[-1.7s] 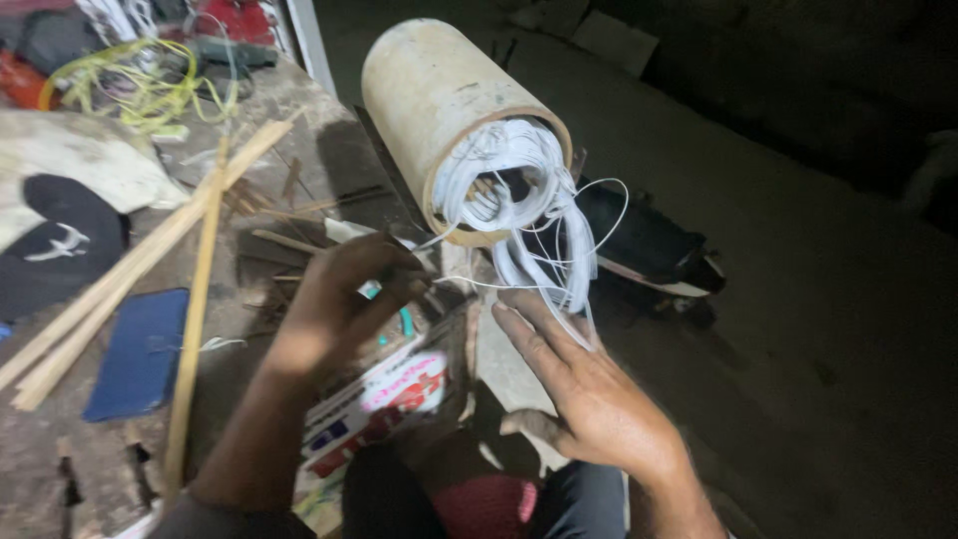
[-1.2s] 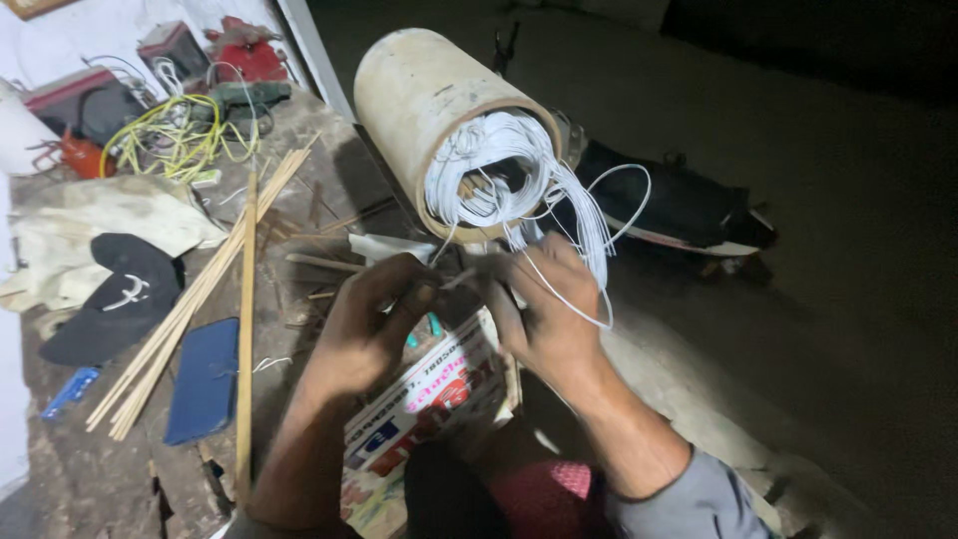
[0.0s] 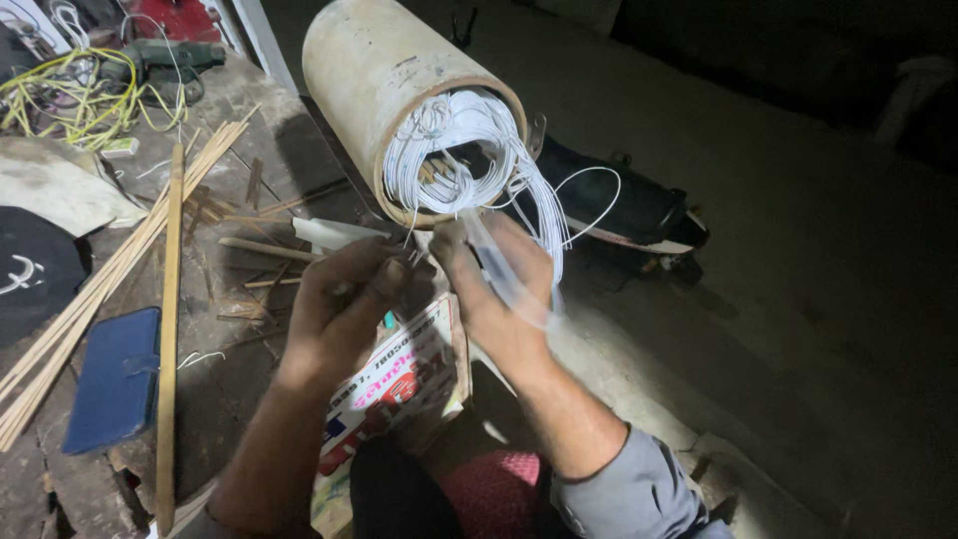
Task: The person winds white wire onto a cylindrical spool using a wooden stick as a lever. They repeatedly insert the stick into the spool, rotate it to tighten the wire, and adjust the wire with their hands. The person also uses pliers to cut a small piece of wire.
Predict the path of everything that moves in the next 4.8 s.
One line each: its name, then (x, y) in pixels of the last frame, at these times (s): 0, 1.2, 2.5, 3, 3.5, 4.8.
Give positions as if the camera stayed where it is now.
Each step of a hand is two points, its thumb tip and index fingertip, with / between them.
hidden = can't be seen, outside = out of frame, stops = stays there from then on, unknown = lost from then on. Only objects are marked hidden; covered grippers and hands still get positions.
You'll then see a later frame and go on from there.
coil of white wire: (536, 222) (528, 214) (496, 270) (504, 290) hidden (514, 237)
left hand: (393, 270)/(412, 269) (408, 279)/(413, 261) (450, 185)/(328, 82) (406, 177)/(305, 94) (413, 188)/(325, 123) (385, 292)/(356, 267)
right hand: (448, 254)/(444, 251) (453, 256)/(477, 224) (450, 217)/(459, 191) (428, 222)/(438, 196) (449, 218)/(447, 193) (422, 501)/(414, 461)

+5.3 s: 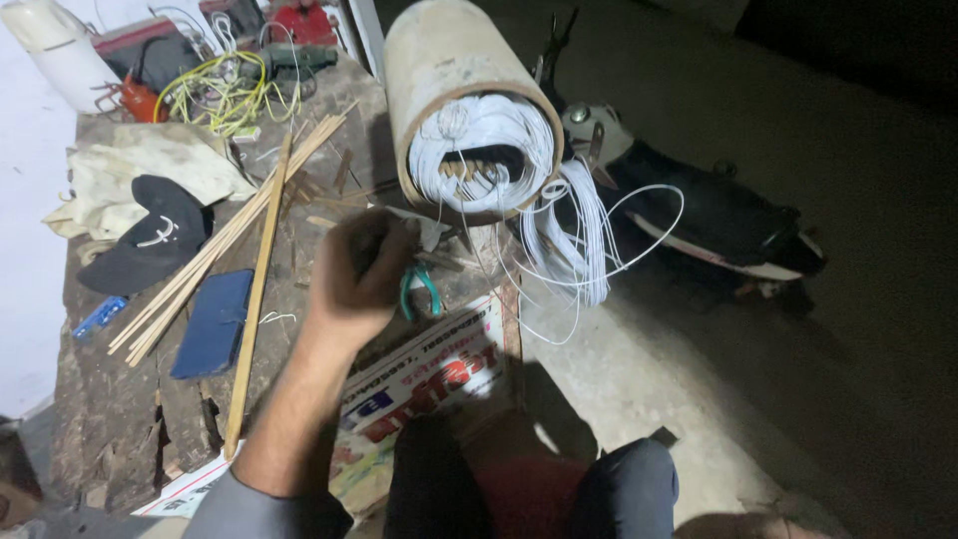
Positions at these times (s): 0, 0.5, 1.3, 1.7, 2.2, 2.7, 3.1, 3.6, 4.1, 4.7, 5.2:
beige cylindrical spool housing: (470, 105) (470, 105) (470, 96) (470, 91) (470, 93) (471, 92) (490, 80) (508, 78) (467, 68) (453, 55) (456, 57)
coil of white wire: (566, 240) (566, 240) (566, 240) (587, 208) (553, 231) (579, 200) (358, 140) stops
left hand: (411, 230)/(405, 259) (408, 213)/(395, 242) (447, 198)/(481, 88) (475, 212)/(506, 78) (475, 209)/(508, 82) (478, 204)/(514, 84) (593, 144)/(596, 29) (470, 41)/outside (479, 52)/(425, 30) (452, 135)/(431, 124) (470, 195)/(460, 176)

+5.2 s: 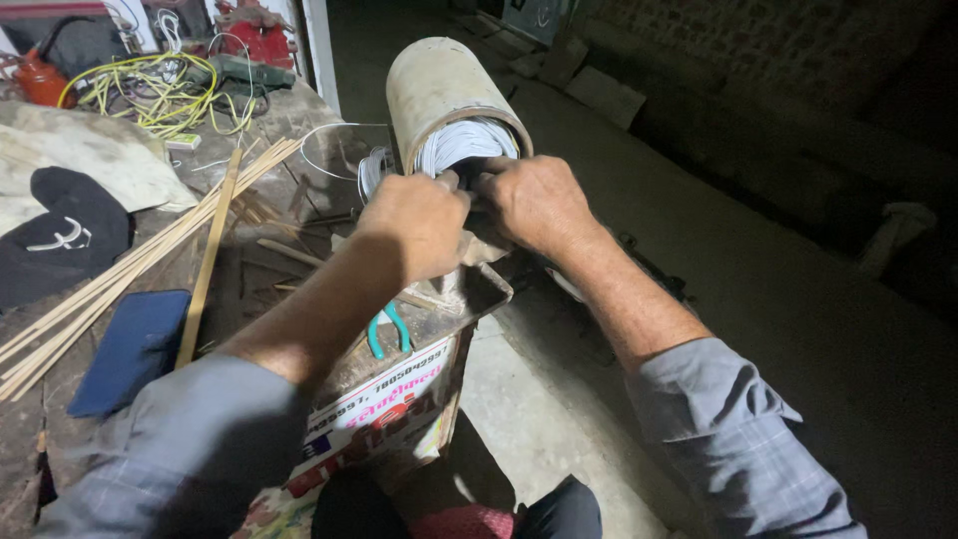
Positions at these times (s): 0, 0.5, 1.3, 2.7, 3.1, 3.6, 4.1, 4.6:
left hand: (455, 239)/(445, 220) (463, 254)/(452, 222) (458, 266)/(455, 216) (447, 283)/(442, 222) (422, 240)/(405, 203) (464, 276)/(450, 244) (459, 258)/(439, 243) (398, 234)/(401, 218)
right hand: (500, 208)/(489, 195) (491, 208)/(490, 203) (487, 190)/(544, 186) (492, 198)/(495, 196) (484, 217)/(487, 186) (504, 220)/(500, 190) (513, 217)/(516, 189) (497, 227)/(512, 211)

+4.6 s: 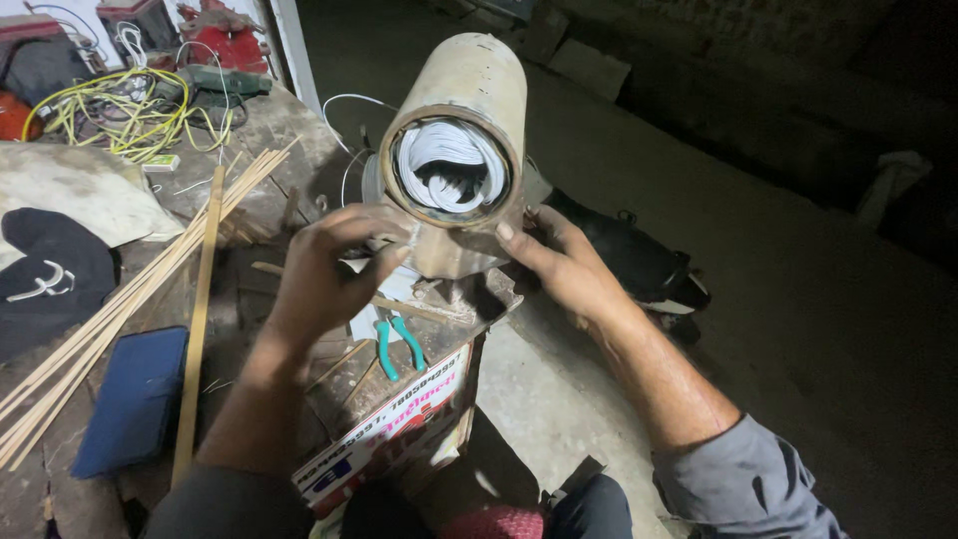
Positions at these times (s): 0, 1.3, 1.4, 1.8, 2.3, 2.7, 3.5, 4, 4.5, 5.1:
beige cylindrical spool housing: (460, 129) (484, 146) (487, 147) (494, 159) (480, 168) (480, 168) (480, 157) (491, 169) (481, 161) (478, 161)
left hand: (401, 251)/(402, 233) (289, 277)/(237, 242) (279, 311)/(230, 272) (288, 460)/(264, 432) (316, 406)/(295, 366) (410, 316)/(360, 246) (491, 234)/(518, 142) (441, 219)/(436, 161) (465, 232)/(513, 141) (490, 214)/(517, 154)
right hand: (505, 232)/(516, 210) (539, 264)/(578, 222) (545, 259)/(584, 214) (498, 330)/(537, 236) outside (515, 298)/(527, 277) (506, 238)/(559, 152) (536, 235)/(569, 210) (505, 242)/(562, 167) (525, 219)/(550, 147)

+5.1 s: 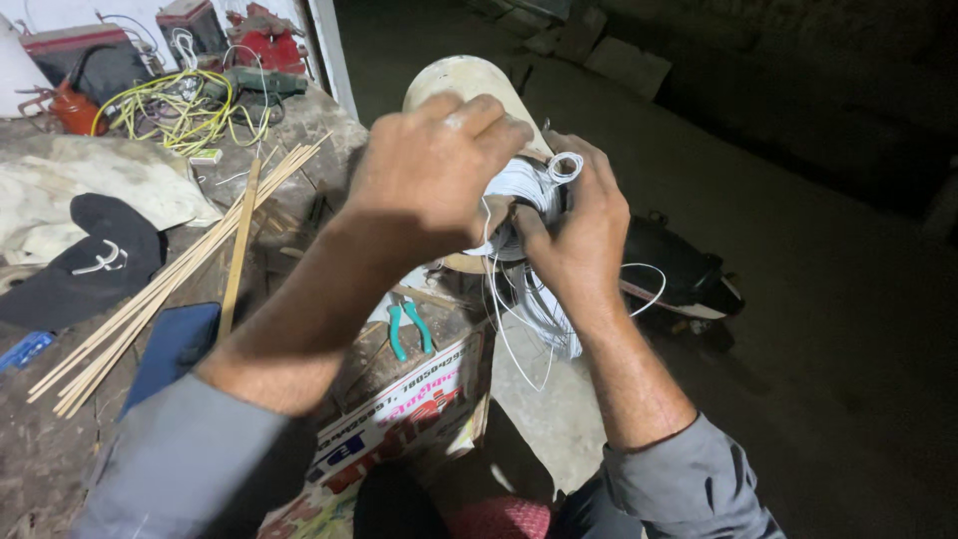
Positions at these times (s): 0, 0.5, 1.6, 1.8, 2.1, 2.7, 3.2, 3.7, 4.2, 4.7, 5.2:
folded white insulation sheet: (394, 262) (394, 262) (394, 262) (394, 262) (394, 262) (416, 275) (362, 235) (473, 452) (563, 497) (539, 277) (501, 241)
left hand: (490, 201)/(516, 142) (480, 206)/(438, 176) (296, 399)/(277, 365) (366, 313)/(340, 276) (386, 231)/(347, 212) (375, 223)/(368, 205) (323, 210)/(309, 186) (432, 422)/(434, 397) (479, 331)/(485, 317) (524, 290)/(546, 285) (537, 340)/(501, 269)
right hand: (528, 208)/(551, 137) (497, 168)/(468, 130) (610, 433)/(607, 422) (555, 477)/(552, 462) (538, 521)/(537, 501) (536, 522)/(533, 502) (563, 511)/(562, 489) (514, 468)/(454, 456) (601, 482)/(601, 479) (585, 308)/(589, 287) (532, 257)/(540, 249)

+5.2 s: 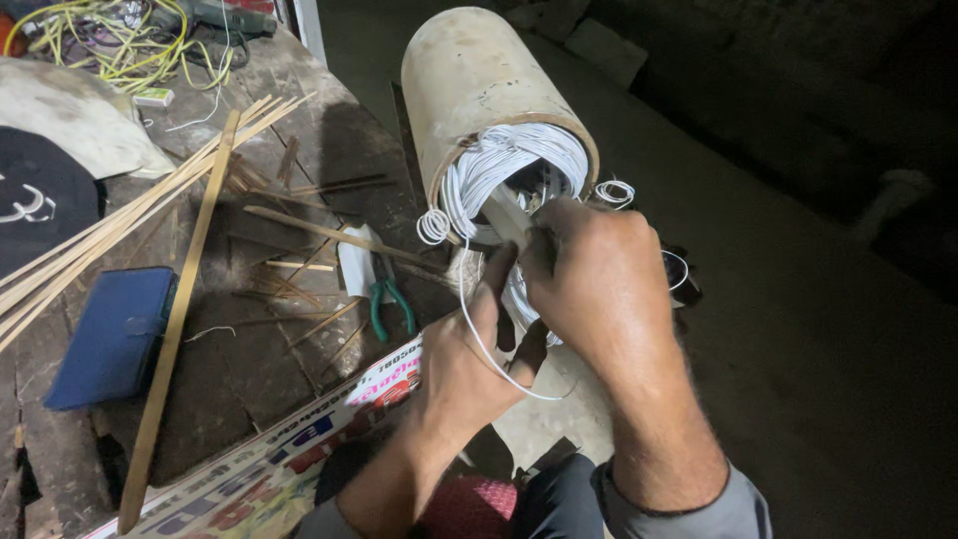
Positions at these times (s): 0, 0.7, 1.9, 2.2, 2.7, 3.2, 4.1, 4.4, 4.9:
folded white insulation sheet: (358, 260) (358, 260) (438, 361) (471, 421) (481, 435) (561, 426) (597, 202) (593, 196) hidden
left hand: (533, 327)/(500, 250) (483, 395)/(477, 362) (416, 400)/(403, 380) (461, 450)/(471, 411) (488, 182)/(493, 58) (491, 159)/(530, 97) (723, 73)/(677, 57) (735, 56)/(679, 59) (741, 64)/(683, 75)
right hand: (538, 240)/(546, 232) (486, 222)/(493, 206) (448, 441)/(451, 380) (462, 437)/(463, 397) (476, 482)/(481, 411) (603, 443)/(595, 421) (638, 238)/(631, 207) (613, 232)/(612, 195) (608, 240)/(593, 198)

